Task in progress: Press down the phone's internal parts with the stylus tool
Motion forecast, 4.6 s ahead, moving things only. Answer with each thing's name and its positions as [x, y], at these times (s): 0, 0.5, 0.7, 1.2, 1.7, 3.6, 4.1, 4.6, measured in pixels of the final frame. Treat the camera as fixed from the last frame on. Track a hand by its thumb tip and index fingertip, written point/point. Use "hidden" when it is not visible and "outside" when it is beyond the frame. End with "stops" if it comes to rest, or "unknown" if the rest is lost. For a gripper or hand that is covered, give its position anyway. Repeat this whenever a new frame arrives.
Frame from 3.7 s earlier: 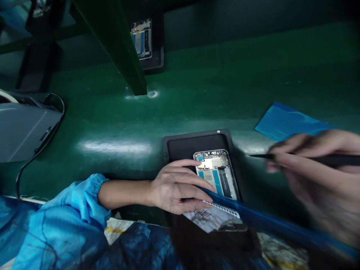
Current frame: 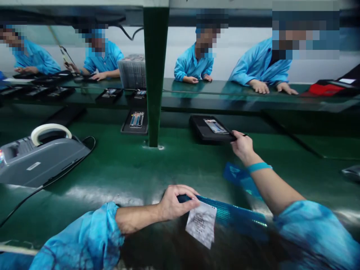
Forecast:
black stylus tool: [238, 135] [235, 147] [216, 167] [211, 176] [202, 178] outside [265, 246] [258, 253]
blue film strip with white sticker sheet: [219, 216] [214, 218] [214, 216] [202, 209] [208, 209] [240, 252] [234, 266] [227, 230]
black tray with open phone: [213, 128] [204, 124] stops
black tray with yellow-tabbed open phone: hidden hidden hidden outside outside [315, 191] [211, 219] [215, 222]
left hand: [204, 211]/[195, 206] [201, 213]/[194, 204] [200, 208]/[195, 202] [187, 208]/[194, 200] [193, 199]/[193, 200] [209, 225]/[207, 229] [218, 257]/[221, 264] [206, 223]/[213, 221]
right hand: [231, 124]/[231, 130] [224, 141]/[223, 142] [209, 162]/[204, 162] [208, 169]/[196, 172] [190, 172]/[188, 171] [348, 195]/[340, 187] [248, 232]/[240, 213] [246, 256]/[252, 265]

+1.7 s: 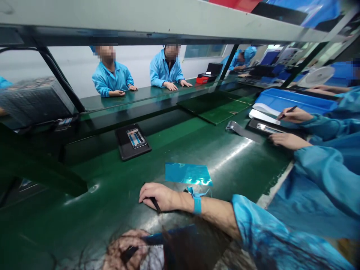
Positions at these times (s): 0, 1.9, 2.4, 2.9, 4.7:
black stylus tool: [154, 202] [253, 159] [216, 244] outside [188, 198]
blue film strip with white sticker sheet: [163, 246] outside outside [181, 267] outside
black tray with yellow-tabbed open phone: [266, 128] [220, 165] [171, 254] [178, 250] [178, 250]
left hand: [145, 246]/[145, 248] outside outside outside/[167, 267] outside
right hand: [141, 203]/[138, 204] [233, 155]/[229, 150] [203, 236]/[191, 219] outside [168, 208]/[184, 205]

